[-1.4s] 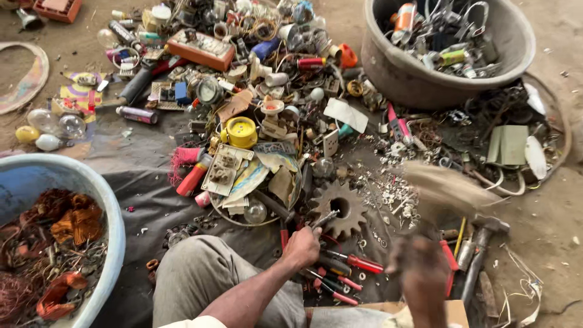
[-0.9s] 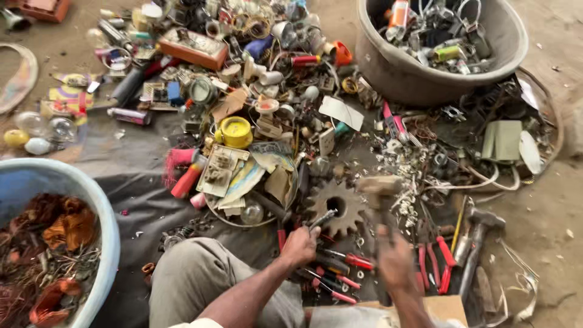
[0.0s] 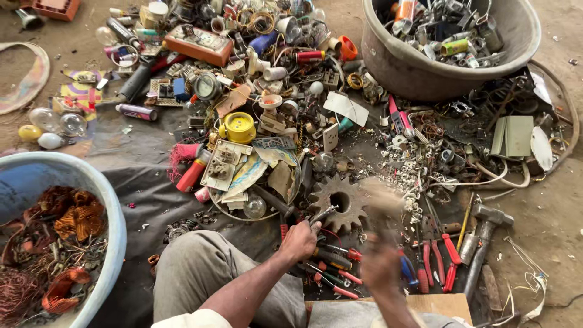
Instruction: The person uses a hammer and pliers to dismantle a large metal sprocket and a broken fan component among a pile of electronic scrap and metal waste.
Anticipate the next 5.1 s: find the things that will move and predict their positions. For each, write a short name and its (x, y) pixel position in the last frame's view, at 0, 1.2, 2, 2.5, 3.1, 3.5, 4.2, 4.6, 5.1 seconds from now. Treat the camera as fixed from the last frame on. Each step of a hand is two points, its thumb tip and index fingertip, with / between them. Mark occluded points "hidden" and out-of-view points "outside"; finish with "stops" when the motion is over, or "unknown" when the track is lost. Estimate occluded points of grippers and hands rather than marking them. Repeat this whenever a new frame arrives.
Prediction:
small hammer with dark handle: (381, 219) (356, 218) (368, 252) (367, 243) stops
small dark metal piece: (322, 215) (321, 217) (310, 211) (310, 209) (281, 187) (316, 196) hidden hidden hidden
left hand: (320, 222)/(310, 233) (312, 238)/(308, 234) (330, 230)/(325, 233) (334, 212)/(335, 228) (296, 189)/(286, 188) (321, 202)/(321, 208) (337, 219)/(342, 228) (348, 257)/(339, 252) (347, 243)/(354, 238)
right hand: (362, 228)/(361, 235) (351, 229)/(355, 232) (349, 252)/(353, 254) (331, 251)/(341, 235) (418, 147)/(418, 140) (330, 218)/(327, 199) (313, 263)/(316, 245) (309, 281)/(305, 263) (316, 271)/(330, 237)

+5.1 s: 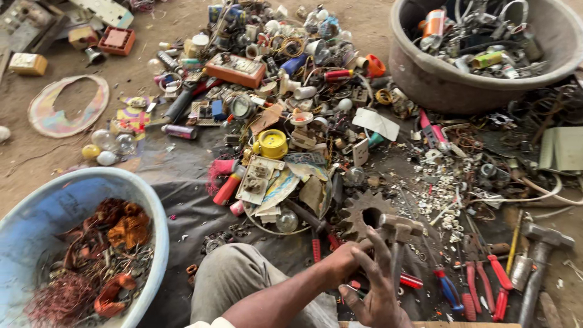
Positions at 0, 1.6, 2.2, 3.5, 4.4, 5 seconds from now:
small hammer with dark handle: (398, 246) (393, 254) (408, 232) (365, 215) (369, 213) (377, 221)
small coil with tangled red wire: (221, 170) (323, 195) (356, 212) (351, 219) (351, 213) (353, 213)
left hand: (376, 257)/(384, 253) (307, 190)/(311, 190) (346, 217)/(334, 209) (345, 222)/(343, 225) stops
right hand: (343, 284)/(357, 249) (387, 246)/(401, 243) (397, 247)/(400, 242) (367, 233)/(372, 228) (373, 233)/(378, 225) (372, 237)/(378, 227)

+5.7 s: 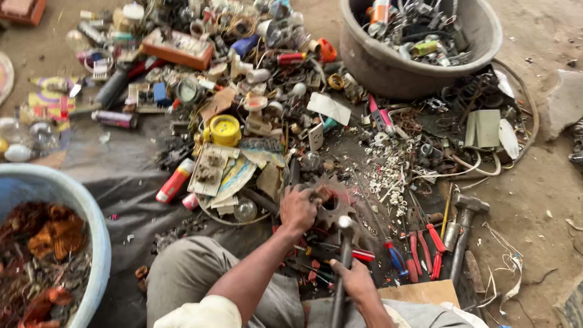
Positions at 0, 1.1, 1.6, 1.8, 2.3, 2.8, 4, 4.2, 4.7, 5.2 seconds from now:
small coil with tangled red wire: (319, 195) (346, 219) (342, 222) (338, 218) (331, 217) (332, 219) (329, 223) (324, 205) (313, 199) (322, 203)
left hand: (318, 199)/(314, 193) (330, 212)/(333, 215) (323, 221)/(323, 221) (311, 212)/(311, 212) (308, 207)/(306, 204) (321, 217)/(321, 211) (320, 223)/(326, 224) (317, 216)/(320, 215) (306, 205)/(308, 205) (324, 203)/(324, 200)
right hand: (331, 260)/(334, 265) (349, 216)/(344, 211) (345, 219)/(343, 227) (349, 217)/(350, 213) (348, 216)/(360, 207) (341, 216)/(344, 212) (336, 220)/(343, 209) (338, 219)/(350, 208) (355, 216)/(356, 211) (324, 224)/(326, 212)

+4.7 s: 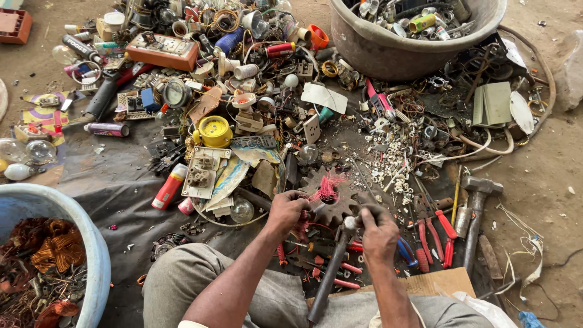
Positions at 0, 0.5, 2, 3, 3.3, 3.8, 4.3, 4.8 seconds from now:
small coil with tangled red wire: (315, 197) (324, 201) (329, 202) (336, 209) (337, 208) (321, 209) (324, 207) (327, 203)
left hand: (308, 204)/(310, 203) (325, 201)/(326, 197) (326, 215)/(319, 195) (324, 218)/(325, 201) (323, 216)/(321, 202) (311, 211)/(309, 202) (315, 203)/(312, 193) (336, 220)/(334, 210)
right hand: (360, 213)/(361, 206) (327, 223)/(329, 210) (334, 219)/(332, 216) (335, 226)/(334, 222) (336, 222)/(338, 222) (354, 217)/(354, 211) (331, 229)/(329, 220) (331, 227)/(329, 222)

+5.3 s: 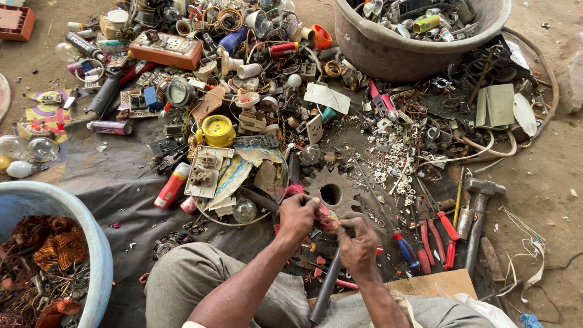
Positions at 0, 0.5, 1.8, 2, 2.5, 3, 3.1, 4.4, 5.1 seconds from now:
small coil with tangled red wire: (319, 211) (328, 223) (312, 208) (308, 208) (312, 211) (287, 189) (288, 191) (330, 215) (326, 223)
left hand: (318, 202)/(319, 204) (324, 205)/(323, 204) (314, 189)/(314, 193) (304, 183)/(304, 189) (297, 190)/(300, 193) (264, 156)/(266, 157) (276, 155)/(277, 153) (335, 223)/(339, 213) (325, 216)/(327, 209)
right hand: (337, 222)/(342, 225) (338, 222)/(340, 219) (333, 223)/(330, 222) (343, 217)/(341, 213) (327, 224)/(331, 217) (446, 223)/(444, 218) (476, 216)/(473, 209) (339, 219)/(333, 211) (344, 215)/(340, 213)

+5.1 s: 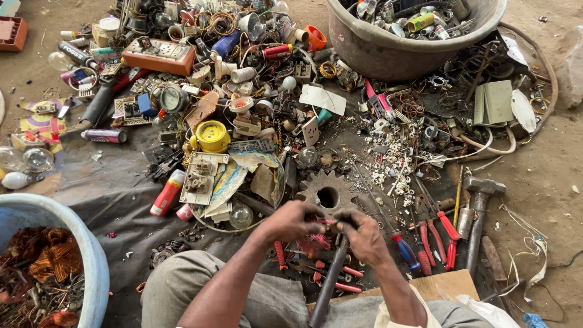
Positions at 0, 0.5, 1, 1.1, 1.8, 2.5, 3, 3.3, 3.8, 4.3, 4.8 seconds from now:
small hammer with dark handle: (340, 257) (344, 261) (348, 256) (352, 251) (343, 215) (342, 234) (341, 240) stops
small coil with tangled red wire: (322, 231) (322, 217) (317, 220) (318, 220) (317, 223) (324, 222) (326, 228) (325, 220) (329, 224) (332, 230) (331, 230)
left hand: (321, 225)/(323, 218) (310, 208)/(312, 209) (305, 214)/(295, 210) (306, 214)/(295, 210) (306, 213)/(296, 208) (318, 213)/(323, 210) (327, 221)/(328, 218) (317, 210)/(320, 210) (330, 235)/(330, 209) (327, 236)/(337, 214) (322, 229)/(335, 218)
right hand: (341, 224)/(336, 221) (343, 249)/(359, 243) (341, 255)/(343, 260) (344, 252)/(344, 256) (338, 226)/(337, 224) (344, 228)/(355, 214) (337, 224)/(334, 222) (347, 218)/(347, 210) (337, 222)/(339, 219) (336, 228)/(336, 218) (344, 227)/(341, 215)

